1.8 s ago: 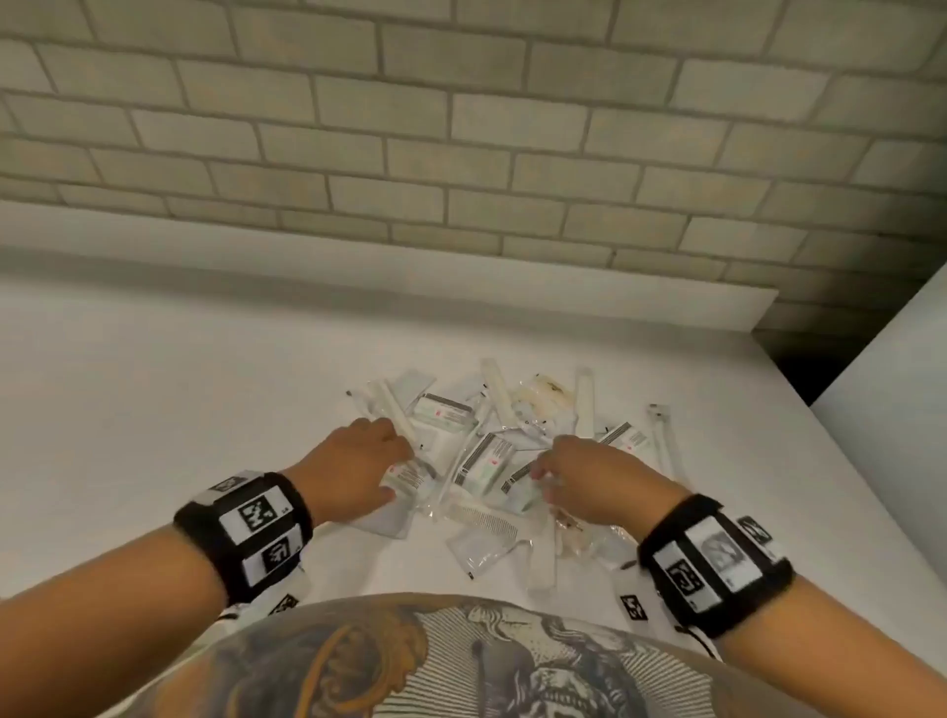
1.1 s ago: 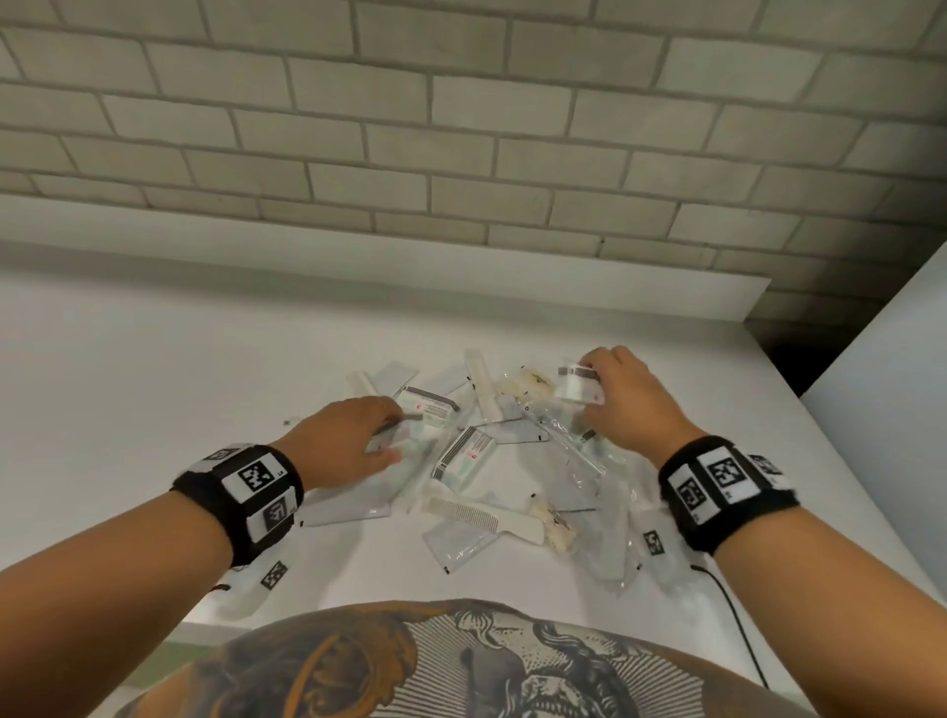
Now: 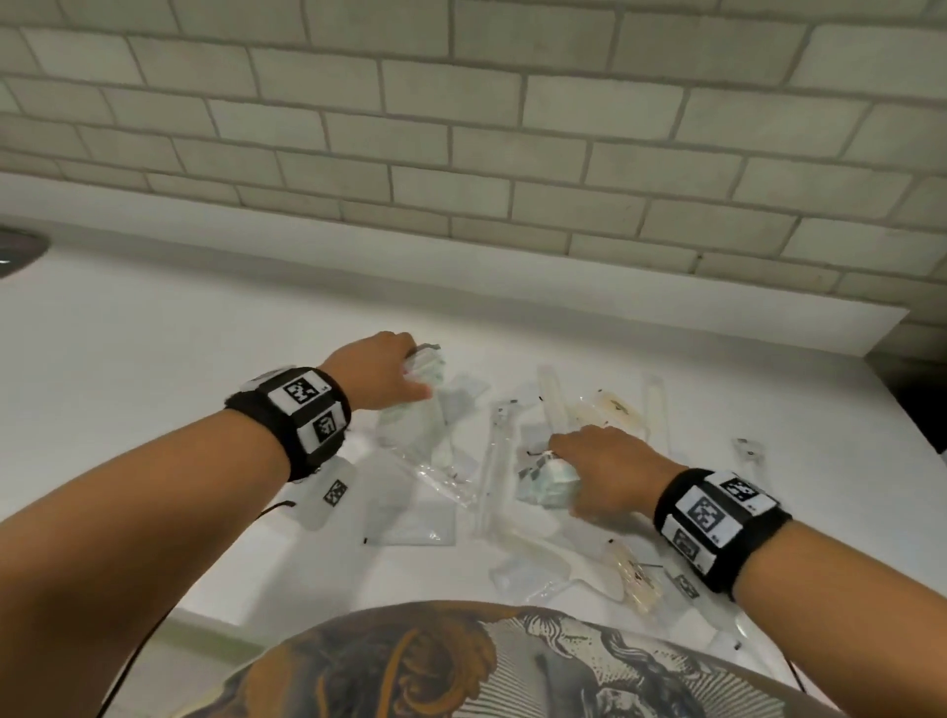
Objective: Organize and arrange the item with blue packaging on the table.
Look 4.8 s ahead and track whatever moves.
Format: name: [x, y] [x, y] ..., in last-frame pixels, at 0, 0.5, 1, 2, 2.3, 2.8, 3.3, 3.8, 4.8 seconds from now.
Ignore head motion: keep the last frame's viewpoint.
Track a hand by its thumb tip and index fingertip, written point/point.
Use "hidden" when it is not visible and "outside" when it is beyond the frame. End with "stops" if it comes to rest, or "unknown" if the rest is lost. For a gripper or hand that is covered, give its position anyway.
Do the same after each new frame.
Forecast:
teal wet wipes pack: hidden [335, 423] [358, 419] [348, 433] [349, 437] [367, 445] stops
teal wet wipes pack: hidden hidden [442, 408] [401, 388] [368, 412] [370, 417] [367, 411] [372, 418] [371, 421]
teal wet wipes pack: hidden hidden hidden hidden hidden [465, 384] [394, 380] [382, 393] [381, 393]
teal wet wipes pack: hidden hidden hidden hidden hidden hidden hidden [479, 417] [395, 363]
left hand: [432, 391]/[412, 366] [328, 456]/[323, 419] [368, 404]/[348, 419] [324, 446]/[361, 372] [331, 452]/[363, 364] [345, 451]/[371, 402] [337, 445]/[354, 403] [360, 442]/[389, 371] [347, 445]/[374, 395]
right hand: [568, 498]/[551, 466] [375, 482]/[359, 454] [425, 419]/[440, 371] [409, 403]/[419, 382] [384, 403]/[389, 382] [454, 411]/[476, 365] [401, 367]/[403, 363] [447, 381]/[463, 363] [416, 354]/[410, 353]

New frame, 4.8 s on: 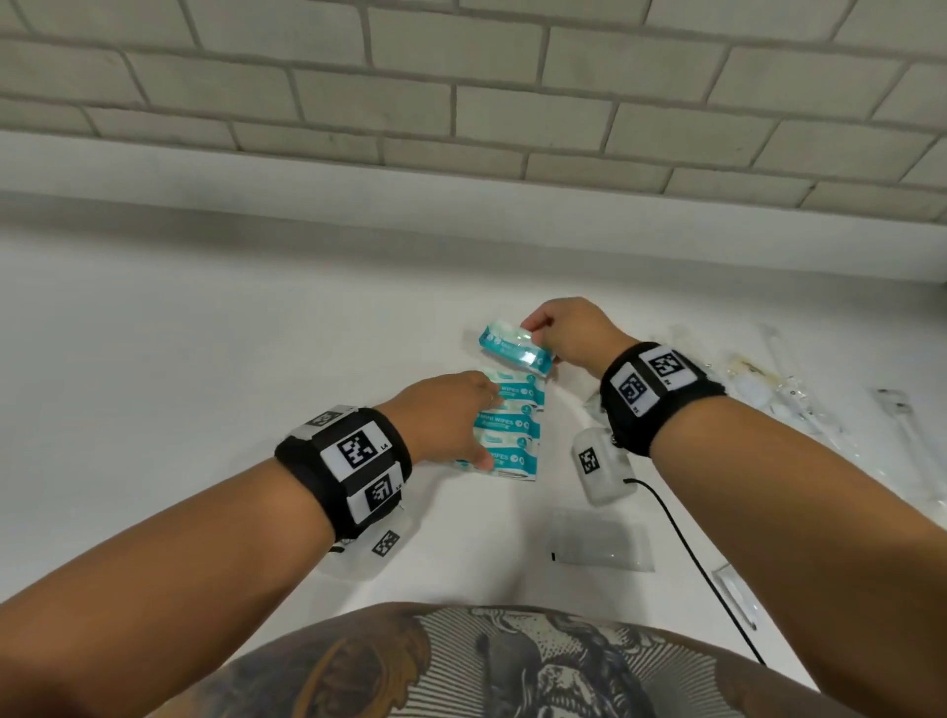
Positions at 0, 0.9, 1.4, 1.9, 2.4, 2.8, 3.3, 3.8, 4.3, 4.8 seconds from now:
teal wet wipes pack: [506, 460] [493, 457] [493, 457] [495, 459] [512, 462] [499, 375] [492, 322] [478, 321] stops
teal wet wipes pack: [511, 425] [517, 425] [518, 427] [518, 426] [521, 430] [503, 352] [497, 302] [478, 297] stops
teal wet wipes pack: [516, 391] [521, 392] [521, 395] [521, 395] [526, 394] [507, 324] [502, 278] [483, 284] [486, 279] [483, 270]
teal wet wipes pack: [515, 349] [523, 362] [523, 363] [517, 362] [513, 363] [487, 302] [487, 261] [485, 262] [485, 257] [484, 252]
teal wet wipes pack: [595, 406] [605, 424] [560, 326] [505, 335] [508, 339] [482, 283] [480, 244] [488, 238] stops
left hand: [496, 460]/[498, 391] [519, 425]/[506, 370] [518, 425]/[508, 372] [522, 458]/[515, 371] [495, 473]/[524, 370] [488, 384]/[501, 301] [477, 325]/[495, 263] [466, 175]/[475, 237] [441, 190]/[457, 240] [445, 212]/[491, 242]
right hand: [537, 336]/[524, 334] [630, 406]/[631, 425] [572, 351]/[576, 325] [535, 333]/[505, 319] [536, 325]/[507, 326] [504, 286]/[492, 279] [500, 241]/[490, 242] [517, 218]/[507, 246] [525, 219]/[507, 240] [523, 230]/[506, 252]

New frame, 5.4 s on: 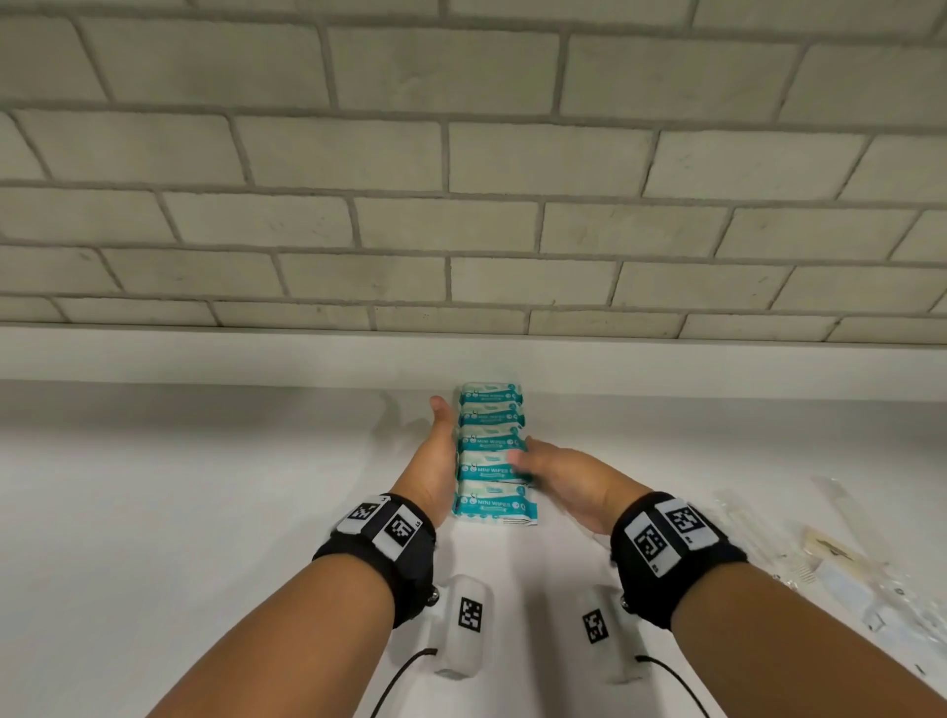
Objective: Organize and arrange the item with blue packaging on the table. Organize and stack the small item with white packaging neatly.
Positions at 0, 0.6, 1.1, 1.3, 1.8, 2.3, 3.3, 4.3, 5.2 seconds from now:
bunch of small white sachets: outside outside outside outside outside [727, 631] [742, 661] outside [857, 709]
toothbrush in clear wrapper: hidden hidden hidden outside outside [888, 676] [908, 709] outside outside
left hand: [442, 395]/[502, 427] [453, 399]/[505, 428] [490, 477]/[491, 481] [612, 684]/[594, 665] outside [712, 644]/[671, 598] [742, 697]/[694, 614] outside outside/[816, 677]
right hand: [500, 464]/[499, 452] [503, 514]/[504, 430] [659, 565]/[641, 499] [839, 695]/[790, 599] outside/[861, 670] outside/[872, 662] outside outside outside/[868, 607]

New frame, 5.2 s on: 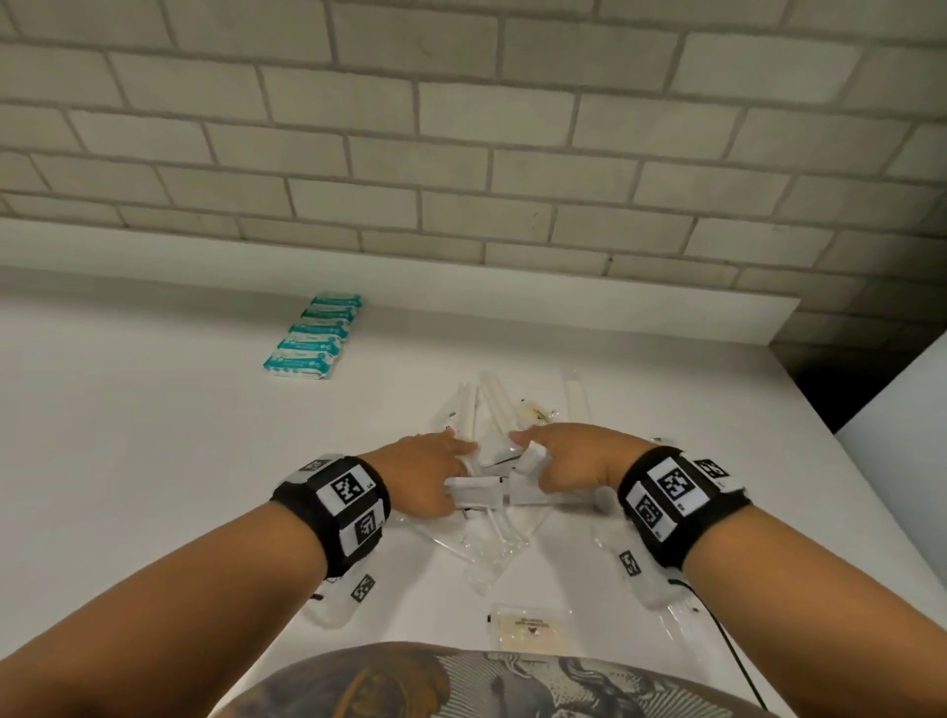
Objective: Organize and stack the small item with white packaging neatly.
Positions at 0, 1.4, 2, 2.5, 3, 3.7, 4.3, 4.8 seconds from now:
bunch of small white sachets: [476, 491] [494, 354] [459, 373] [386, 358] [371, 345] [389, 349] [364, 351] [381, 360]
left hand: [455, 501]/[469, 479] [522, 347]/[543, 344] [476, 382]/[490, 365] [412, 369]/[421, 345] [401, 364]/[411, 339] [412, 371]/[424, 356] [397, 331]/[419, 348] [381, 339]/[379, 307]
right hand: [546, 482]/[512, 434] [512, 315]/[499, 331] [476, 374]/[493, 388] [456, 383]/[431, 388] [454, 350]/[465, 331] [429, 385]/[449, 350] [432, 371]/[419, 361] [455, 357]/[456, 350]

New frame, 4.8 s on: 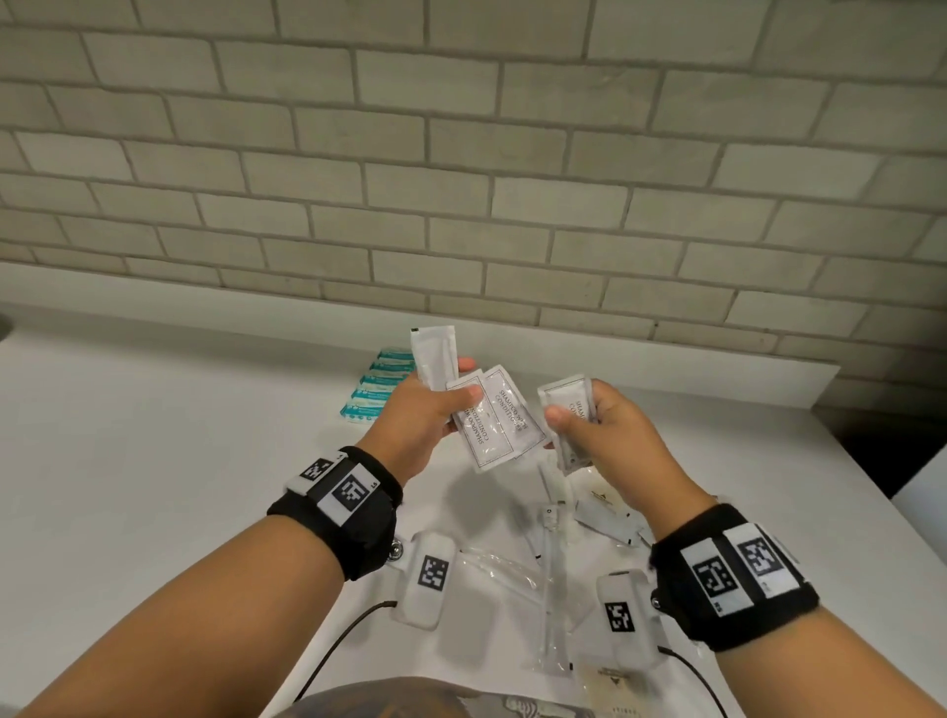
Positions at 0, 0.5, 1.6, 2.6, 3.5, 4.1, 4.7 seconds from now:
bunch of small white sachets: [481, 410] [499, 422] [516, 421] [517, 432] [568, 419] [569, 428] [557, 410]
left hand: [479, 392]/[477, 364] [497, 396]/[504, 383] [513, 426]/[522, 408] [510, 434]/[515, 426] [484, 412]/[484, 396] [459, 376]/[478, 402] [483, 409]/[480, 390]
right hand: [548, 409]/[549, 403] [515, 437]/[531, 401] [540, 414]/[558, 402] [522, 432]/[526, 400] [549, 399]/[547, 387] [544, 424]/[566, 391] [543, 395]/[537, 378]

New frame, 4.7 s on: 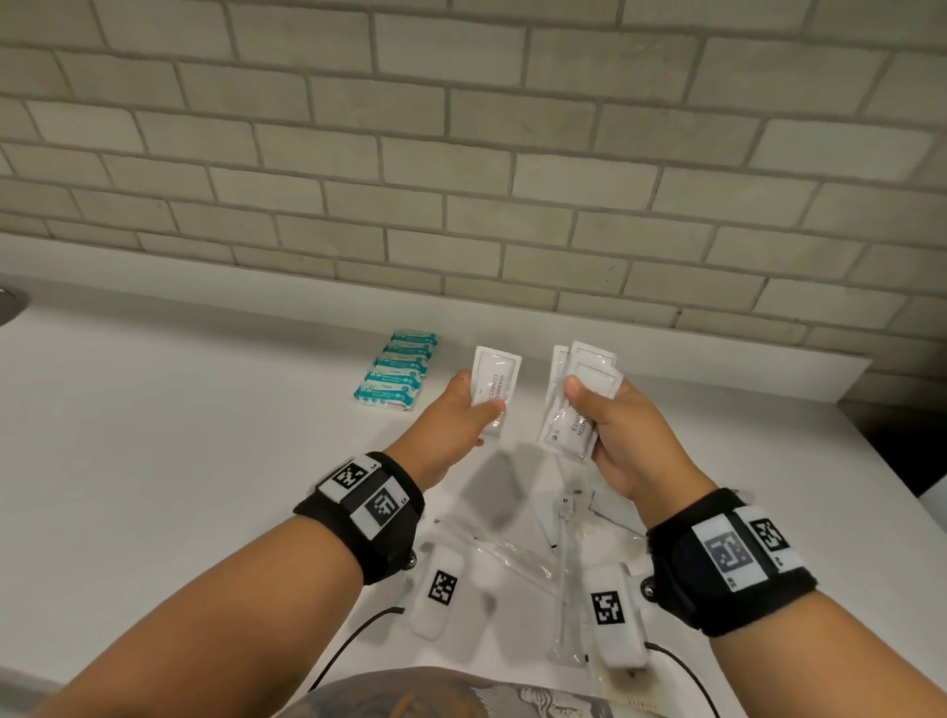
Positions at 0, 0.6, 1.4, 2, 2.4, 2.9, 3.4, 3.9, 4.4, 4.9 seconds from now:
bunch of small white sachets: [580, 400] [516, 404] [445, 404] [395, 405] [388, 428] [420, 374] [457, 471] [461, 476] [462, 466] [478, 420]
left hand: [503, 397]/[500, 377] [520, 376]/[540, 372] [465, 390]/[479, 368] [428, 402]/[422, 397] [428, 409]/[415, 403] [433, 366]/[446, 348] [451, 450]/[432, 471] [440, 493]/[449, 457] [441, 481]/[448, 452] [459, 432]/[464, 409]
right hand: [566, 384]/[559, 366] [516, 374]/[517, 364] [459, 394]/[473, 412] [373, 471]/[399, 319] [380, 474]/[371, 340] [438, 373]/[438, 400] [460, 476]/[469, 482] [457, 484]/[486, 467] [476, 499]/[483, 462] [491, 448]/[499, 411]

